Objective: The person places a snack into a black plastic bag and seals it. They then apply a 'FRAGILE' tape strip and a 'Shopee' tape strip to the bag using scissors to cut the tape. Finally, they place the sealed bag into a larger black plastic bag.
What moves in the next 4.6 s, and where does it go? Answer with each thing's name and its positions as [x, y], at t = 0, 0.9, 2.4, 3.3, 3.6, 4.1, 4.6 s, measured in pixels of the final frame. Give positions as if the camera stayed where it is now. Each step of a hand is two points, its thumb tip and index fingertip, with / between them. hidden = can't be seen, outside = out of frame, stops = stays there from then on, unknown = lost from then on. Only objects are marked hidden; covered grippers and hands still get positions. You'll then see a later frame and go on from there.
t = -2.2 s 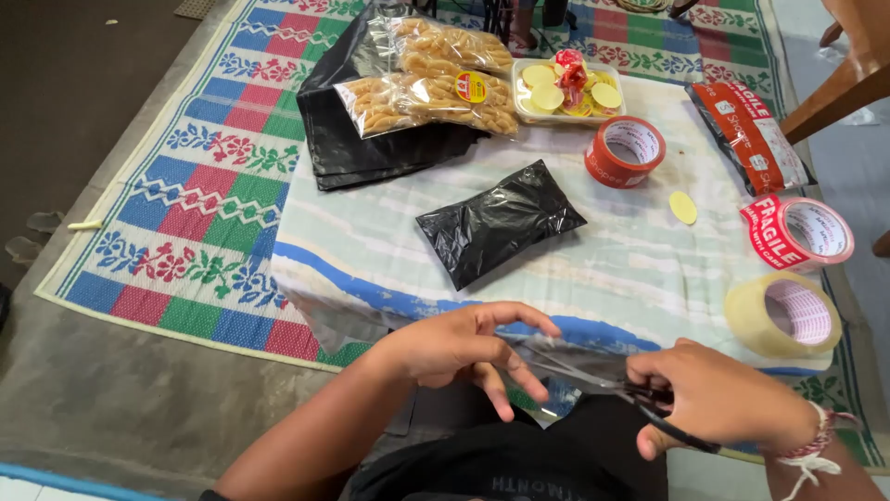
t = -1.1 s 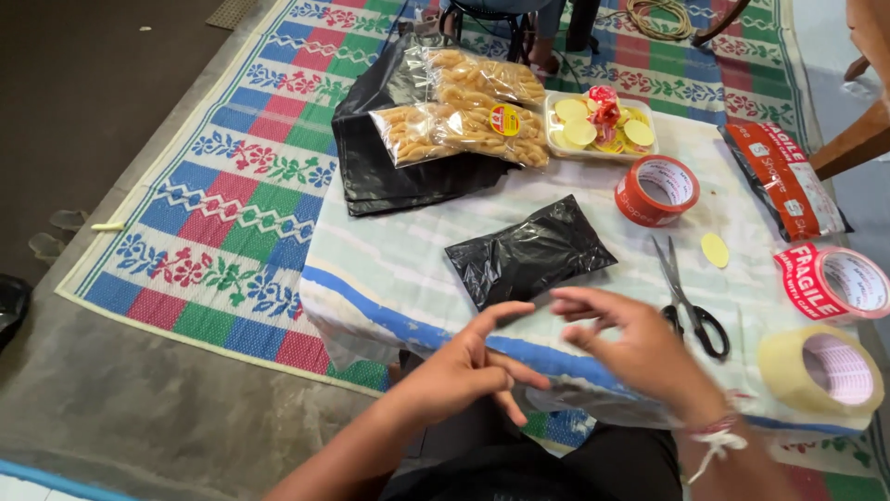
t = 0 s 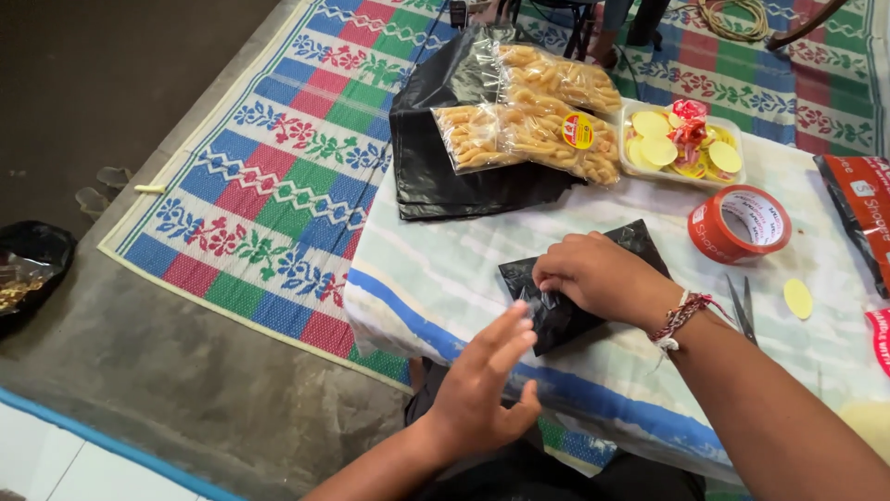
small black plastic parcel: [581, 285] [587, 279] [616, 271] [582, 279] [580, 283] [578, 284] [570, 284]
left hand: [535, 381]/[534, 339] [550, 400]/[595, 371] [599, 358]/[622, 269] [559, 326]/[595, 307] [616, 344]/[643, 290] [621, 355]/[643, 297] [612, 362]/[619, 297]
right hand: [547, 282]/[548, 292] [536, 290]/[537, 246] [655, 279]/[660, 273] [632, 264]/[628, 271] [622, 261]/[618, 271] [624, 245]/[649, 231] [593, 265]/[584, 218]

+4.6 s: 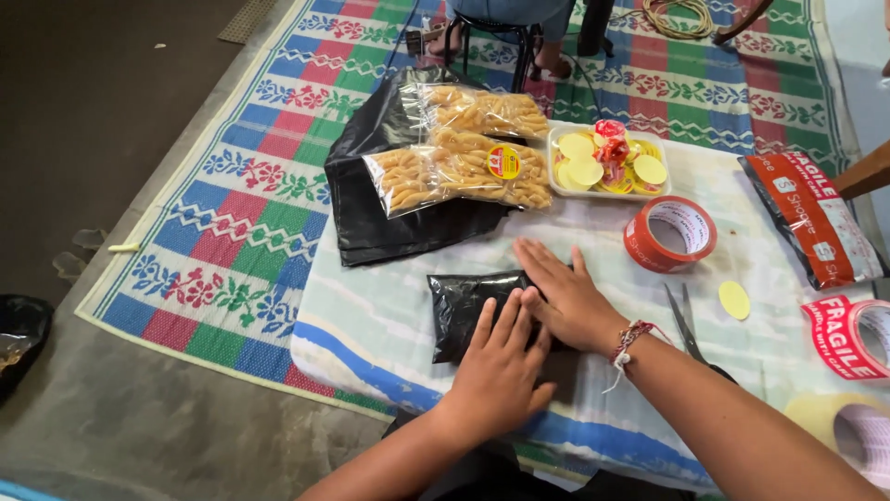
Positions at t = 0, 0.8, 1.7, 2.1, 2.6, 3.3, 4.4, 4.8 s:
small black plastic parcel: [501, 315] [502, 312] [503, 315] [512, 314] [512, 310] [490, 277] [523, 309] [536, 321]
left hand: [552, 387]/[551, 321] [506, 330]/[467, 270] [514, 365]/[467, 272] [517, 368]/[475, 271] [509, 365]/[492, 286] [468, 323]/[467, 275] [462, 307]/[455, 309] [471, 321]/[450, 290]
right hand: [521, 293]/[515, 245] [506, 300]/[535, 257] [546, 292]/[556, 258] [567, 292]/[574, 255] [584, 285]/[582, 260] [587, 313]/[573, 255] [589, 295]/[611, 258] [836, 349]/[855, 310]

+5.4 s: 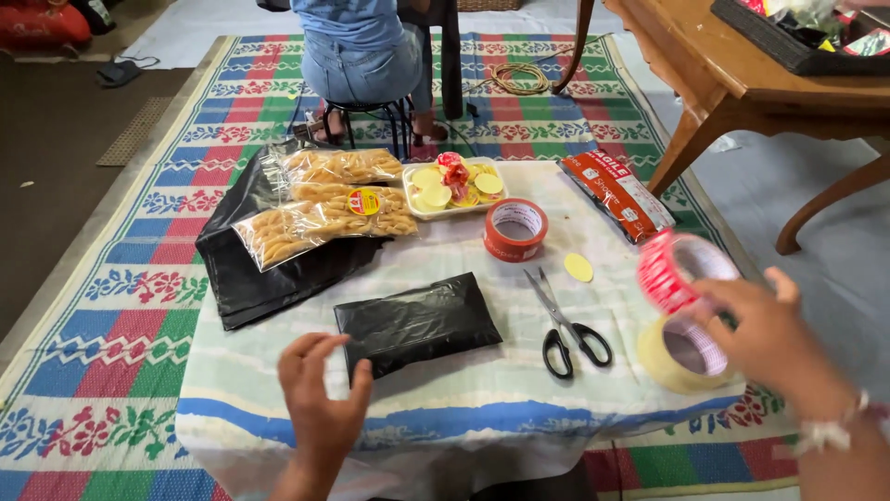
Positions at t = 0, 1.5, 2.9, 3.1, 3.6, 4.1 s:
black-handled scissors: [563, 323] [563, 323] [563, 323] [563, 323] [562, 336] [655, 416]
red and white FRAGILE tape roll: [686, 274] [614, 486] [583, 276] [577, 288] [577, 305] [577, 305]
left hand: [361, 359]/[345, 338] [293, 438]/[300, 445] [328, 359]/[333, 352] [329, 368]/[336, 361] [331, 386]/[337, 374] [315, 428]/[322, 417]
right hand: [690, 321]/[689, 286] outside [559, 300]/[606, 290] [558, 322]/[603, 307] [562, 354]/[582, 344] [661, 428]/[640, 410]

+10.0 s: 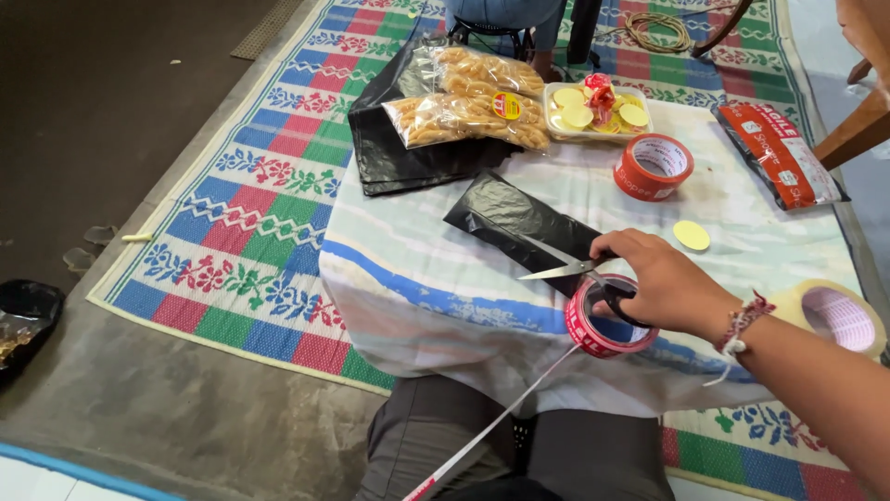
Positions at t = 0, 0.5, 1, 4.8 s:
black-handled scissors: [587, 269] [637, 241] [671, 241] [770, 194]
red and white FRAGILE tape roll: [610, 316] [628, 293] [677, 292] [710, 223]
right hand: [602, 309]/[593, 264] [643, 278]/[636, 246] [699, 265]/[673, 245] [756, 220]/[753, 185]

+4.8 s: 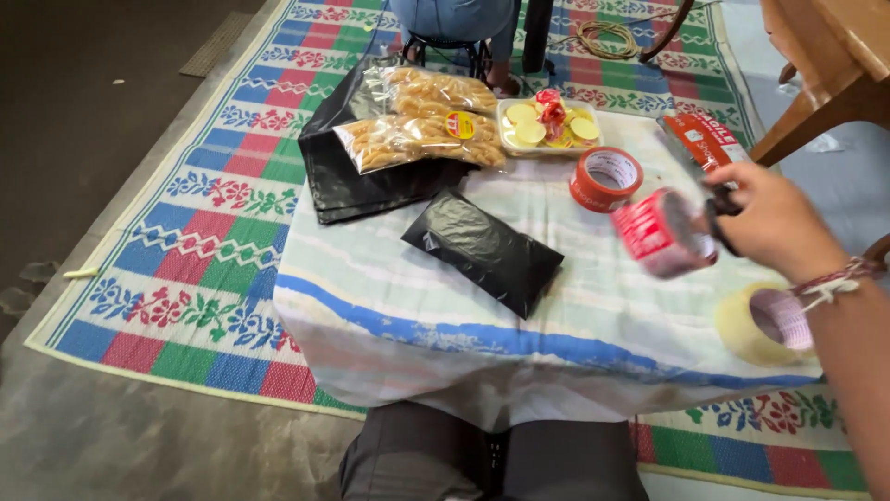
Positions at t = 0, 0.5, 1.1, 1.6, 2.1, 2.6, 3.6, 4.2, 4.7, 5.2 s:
black-handled scissors: [716, 202] [749, 229] [723, 230] stops
red and white FRAGILE tape roll: [663, 232] [703, 258] stops
FRAGILE tape strip: hidden [291, 438] [446, 246] [459, 191] [511, 222] [539, 259] [533, 268] [516, 300] [522, 275] [520, 275]
right hand: [705, 228]/[700, 193] [718, 244]/[741, 218] [628, 237]/[618, 204] [530, 315]/[527, 309] [609, 290]/[603, 278] [634, 313]/[632, 315] [639, 302]/[642, 301] [634, 343]/[646, 347] [630, 318]/[632, 321] [628, 320]/[629, 322]

